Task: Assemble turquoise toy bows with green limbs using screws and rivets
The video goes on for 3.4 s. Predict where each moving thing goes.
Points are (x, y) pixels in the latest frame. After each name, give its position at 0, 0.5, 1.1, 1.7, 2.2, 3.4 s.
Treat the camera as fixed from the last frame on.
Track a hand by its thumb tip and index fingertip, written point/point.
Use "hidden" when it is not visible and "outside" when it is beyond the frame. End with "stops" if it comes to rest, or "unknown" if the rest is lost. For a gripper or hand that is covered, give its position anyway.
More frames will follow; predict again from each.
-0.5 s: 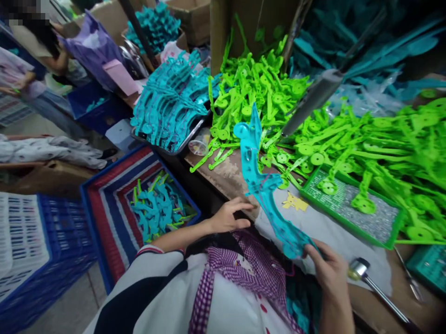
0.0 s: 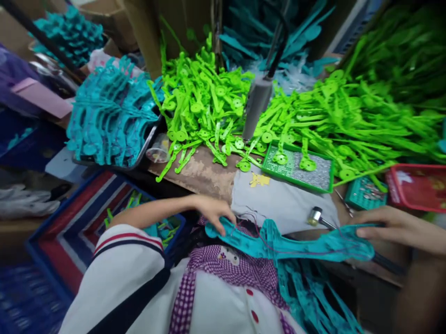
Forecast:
turquoise bow body: (272, 243) (313, 166) (313, 165) (311, 163) (307, 161) (300, 158)
small metal fastener: hidden hidden hidden (330, 188) (294, 186) hidden
left hand: (227, 238)/(233, 231) (281, 198)/(283, 194) (283, 194)/(284, 192) (284, 193)/(287, 187) (283, 190)/(285, 185) (281, 188)/(282, 184)
right hand: (357, 232)/(351, 228) (379, 200)/(376, 206) (371, 193)/(370, 191) (330, 186)/(331, 186) (296, 189)/(292, 188) (320, 195)/(322, 185)

